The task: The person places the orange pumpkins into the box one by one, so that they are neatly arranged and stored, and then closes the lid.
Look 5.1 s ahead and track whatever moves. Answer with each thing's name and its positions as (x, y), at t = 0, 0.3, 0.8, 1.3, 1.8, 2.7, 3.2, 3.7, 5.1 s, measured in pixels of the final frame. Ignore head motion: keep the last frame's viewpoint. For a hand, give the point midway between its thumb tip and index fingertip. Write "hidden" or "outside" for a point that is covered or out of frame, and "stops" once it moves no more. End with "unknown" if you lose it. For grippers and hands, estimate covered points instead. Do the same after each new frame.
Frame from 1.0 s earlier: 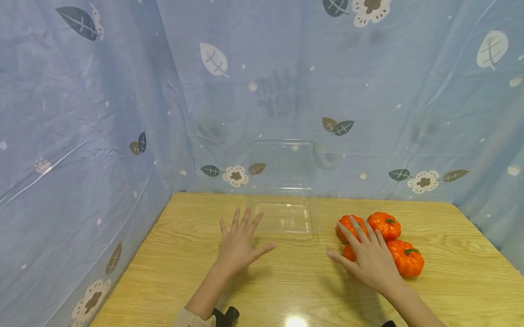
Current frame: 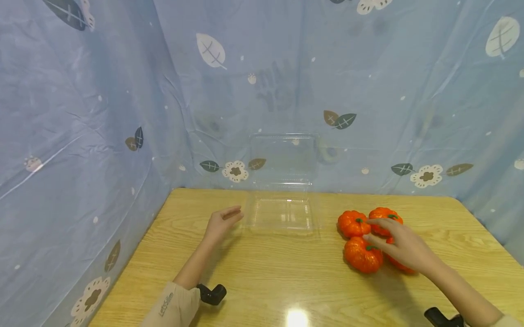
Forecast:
small orange pumpkin: (363, 254) (363, 254) (363, 254) (363, 254) (358, 252) (351, 252) (354, 249) (356, 239) (315, 206)
right hand: (368, 231) (369, 237) (369, 240) (366, 247) (366, 246) (358, 248) (360, 246) (362, 237) (322, 206)

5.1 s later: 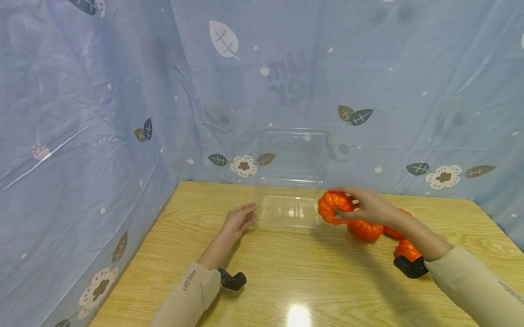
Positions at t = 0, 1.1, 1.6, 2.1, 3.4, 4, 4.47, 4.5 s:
small orange pumpkin: (335, 207) (291, 202) (281, 198) (273, 195) stops
right hand: (335, 205) (289, 199) (279, 196) (273, 193) (277, 188) stops

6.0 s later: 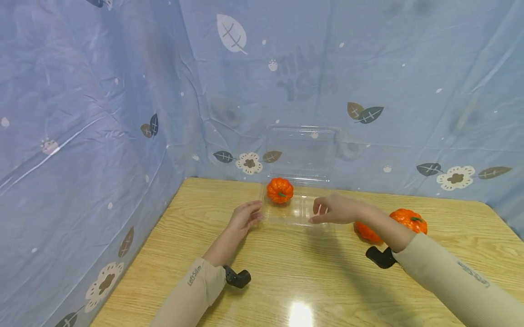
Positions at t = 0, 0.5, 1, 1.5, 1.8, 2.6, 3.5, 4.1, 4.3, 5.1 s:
right hand: (316, 221) (329, 220) (346, 224) (367, 231) (384, 237) (412, 246) (418, 253) (422, 256) (423, 256) (418, 259)

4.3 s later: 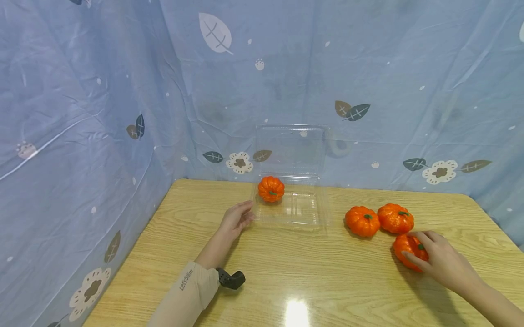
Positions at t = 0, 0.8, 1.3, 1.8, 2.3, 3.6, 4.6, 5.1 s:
small orange pumpkin: (412, 253) (409, 250) (410, 250) (410, 250) (409, 251) (413, 262) (398, 252) (387, 243)
right hand: (409, 249) (406, 252) (408, 255) (408, 255) (406, 255) (410, 258) (395, 250) (384, 242)

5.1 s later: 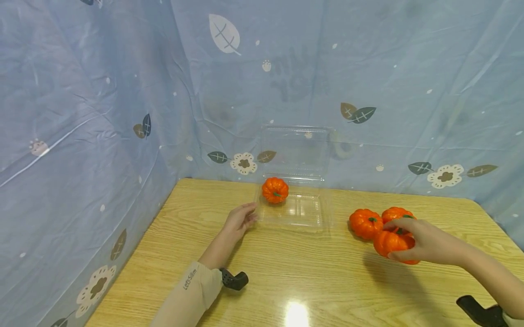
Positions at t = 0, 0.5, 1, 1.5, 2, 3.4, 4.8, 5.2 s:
small orange pumpkin: (395, 245) (370, 233) (343, 228) (328, 220) (315, 214) (281, 207) (274, 208) (274, 209)
right hand: (389, 245) (364, 235) (339, 231) (323, 221) (309, 213) (278, 204) (272, 206) (271, 205)

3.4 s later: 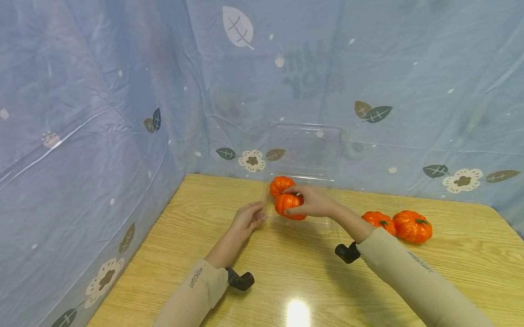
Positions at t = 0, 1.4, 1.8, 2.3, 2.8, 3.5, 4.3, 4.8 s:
right hand: (286, 204) (280, 206) (280, 205) (280, 204) (283, 204) (298, 205) (309, 224) (321, 225)

